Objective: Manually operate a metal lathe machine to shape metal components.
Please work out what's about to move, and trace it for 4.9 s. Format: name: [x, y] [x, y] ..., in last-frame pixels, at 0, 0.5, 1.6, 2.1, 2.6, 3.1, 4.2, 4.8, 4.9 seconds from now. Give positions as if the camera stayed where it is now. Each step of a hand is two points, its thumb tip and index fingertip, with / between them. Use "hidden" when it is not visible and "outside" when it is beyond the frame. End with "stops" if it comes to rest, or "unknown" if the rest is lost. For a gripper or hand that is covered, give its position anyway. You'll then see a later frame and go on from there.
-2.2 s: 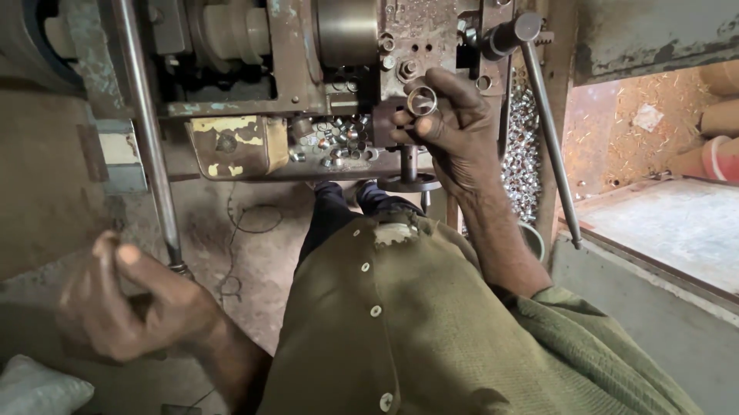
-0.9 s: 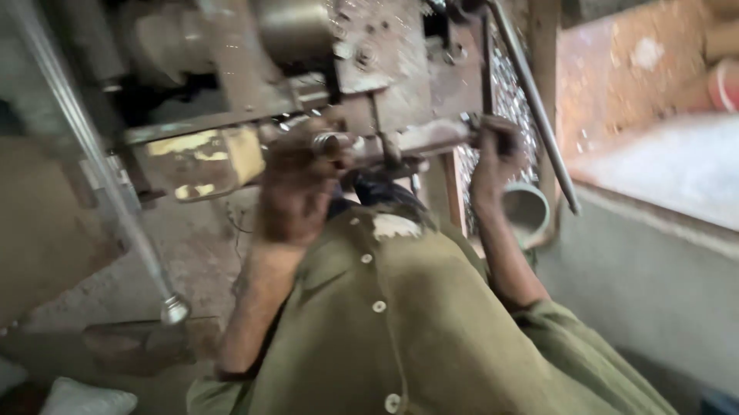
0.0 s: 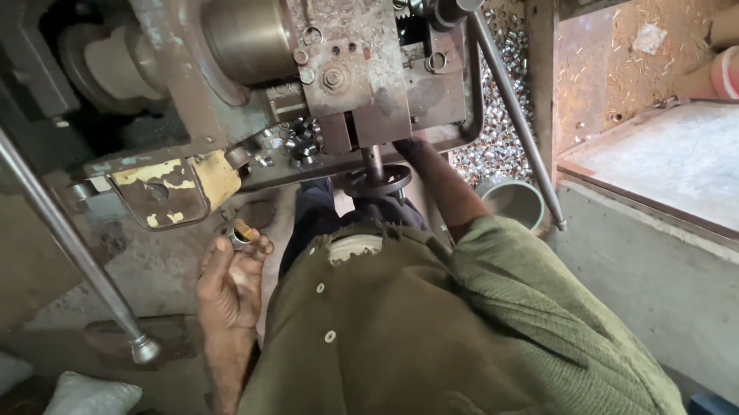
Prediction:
small metal ring: [240, 236] [272, 231] [293, 206] [288, 212] [288, 217] [303, 201] [304, 170] [303, 178] [305, 183]
orange plastic handle: hidden hidden [370, 204] [362, 209] [342, 210] [341, 198] [333, 199] [322, 186] [327, 188]
left hand: [223, 243]/[235, 232] [259, 246]/[265, 228] [281, 229]/[289, 184] [286, 230]/[276, 190] [286, 239]/[258, 186] [291, 253]/[191, 172] [282, 196]/[263, 130] [288, 205]/[240, 136] [289, 212]/[246, 146]
right hand: [404, 115]/[408, 95] [401, 130]/[391, 108] [400, 225]/[415, 182] [380, 229]/[405, 197] [358, 229]/[377, 190] [361, 210]/[372, 178] [355, 192]/[316, 213] [331, 215]/[338, 184] [331, 214]/[342, 184]

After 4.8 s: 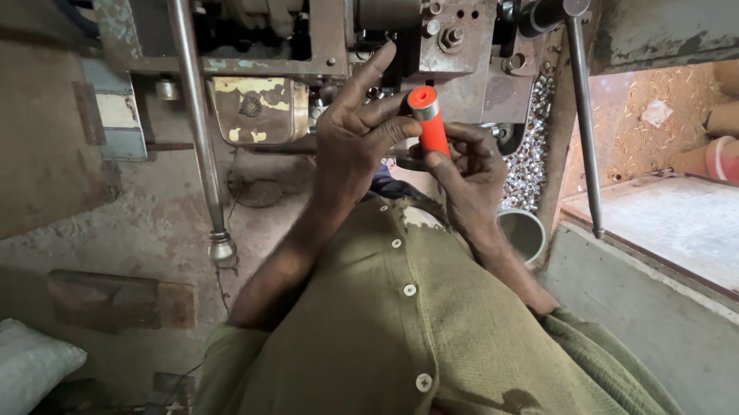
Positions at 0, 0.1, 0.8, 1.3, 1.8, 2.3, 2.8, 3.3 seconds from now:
small metal ring: [425, 110] [426, 114] [390, 152] [360, 151] [357, 134] hidden hidden hidden
orange plastic handle: [431, 127] [433, 131] [414, 169] [444, 178] [472, 154] hidden hidden hidden
long steel lever with knob: [199, 115] [199, 115] [199, 115] [199, 115] [199, 115] [199, 115] [199, 115] [197, 24]
left hand: [418, 125]/[385, 52] [420, 129]/[394, 59] [396, 170]/[376, 103] [370, 165]/[353, 118] [367, 139]/[349, 118] [275, 179]/[267, 170] [157, 257]/[141, 199] [224, 196]/[202, 155]
right hand: [434, 155]/[443, 129] [430, 156]/[447, 130] [405, 186]/[418, 150] [435, 194]/[446, 167] [475, 153]/[472, 151] [498, 100]/[509, 87] [495, 61]/[502, 49] [490, 22]/outside

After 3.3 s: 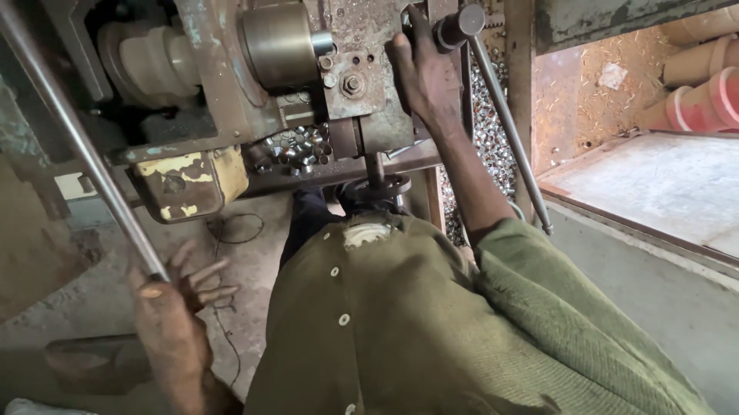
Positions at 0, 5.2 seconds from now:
long steel lever with knob: [75, 138] [116, 159]
left hand: [149, 283]/[133, 237] [252, 240]/[230, 232]

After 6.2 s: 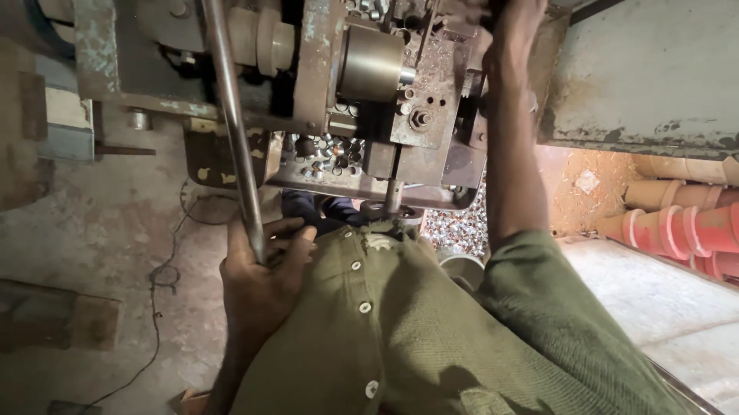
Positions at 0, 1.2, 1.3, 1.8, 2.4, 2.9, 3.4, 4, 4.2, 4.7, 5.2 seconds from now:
long steel lever with knob: [233, 121] [233, 122] [242, 117] [236, 121] [169, 120] [126, 128] [98, 74] [99, 28] [102, 22] [94, 50] [91, 67]
left hand: [310, 233]/[279, 214] [312, 231]/[280, 213] [311, 230]/[277, 210] [313, 229]/[276, 206] [199, 217]/[178, 203] [147, 219]/[75, 158] [136, 202]/[69, 137] [124, 200]/[67, 120] [132, 197]/[67, 116] [137, 203]/[62, 126] [125, 197]/[59, 126]

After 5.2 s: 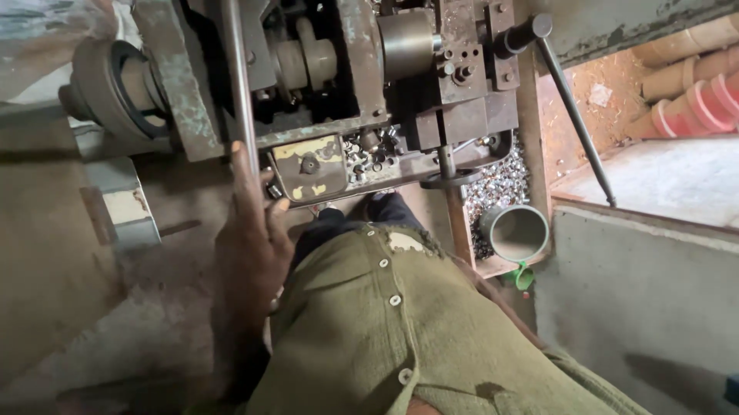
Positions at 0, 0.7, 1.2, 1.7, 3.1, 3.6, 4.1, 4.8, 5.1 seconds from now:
long steel lever with knob: [240, 92] [232, 149] [214, 171] [184, 182] hidden hidden hidden [128, 173] [124, 176]
lathe handwheel: [450, 179] [450, 179] [450, 179] [450, 179] [423, 198] [424, 203] [429, 203] [436, 200] [436, 200]
left hand: [277, 194]/[232, 144] [259, 246]/[222, 240] [191, 284]/[192, 277] [145, 320]/[142, 300] unknown
right hand: [442, 263]/[437, 253] [470, 200]/[456, 201] [475, 228]/[467, 228] [472, 245]/[470, 246] [406, 232]/[401, 221] [417, 226]/[404, 230] [441, 212]/[433, 213] [479, 190]/[452, 201] [491, 190]/[466, 209]

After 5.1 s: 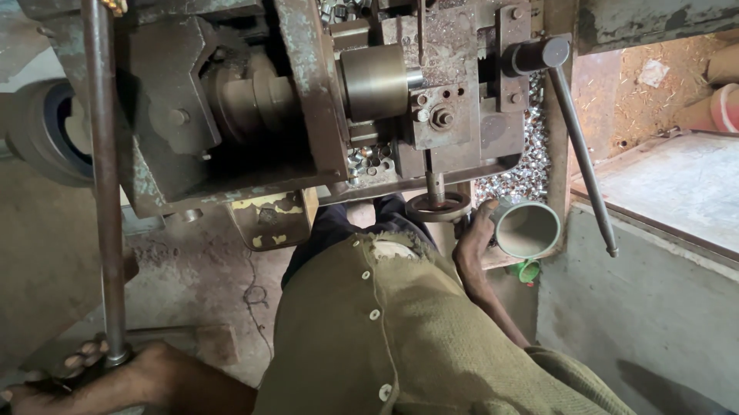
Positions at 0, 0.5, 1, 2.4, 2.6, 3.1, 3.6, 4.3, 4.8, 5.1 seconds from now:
long steel lever with knob: [107, 184] [108, 185] [107, 180] [127, 171] [133, 174] [143, 173] [148, 168] [125, 175] [142, 182] [135, 177]
left hand: [29, 405]/[50, 368] [35, 410]/[50, 364] [24, 410]/[56, 365] [65, 384]/[18, 368] [32, 381]/[47, 348] [25, 367]/[68, 348] [61, 370]/[42, 347] [77, 361]/[3, 377] [101, 361]/[50, 374] [62, 383]/[36, 349]
right hand: [497, 204]/[469, 220] [499, 200]/[472, 219] [496, 195]/[466, 216] [429, 218]/[423, 219] [460, 216]/[454, 206] [494, 192]/[462, 203] [498, 188]/[465, 207] [452, 207]/[446, 212] [428, 211]/[417, 206] [450, 221]/[443, 207]

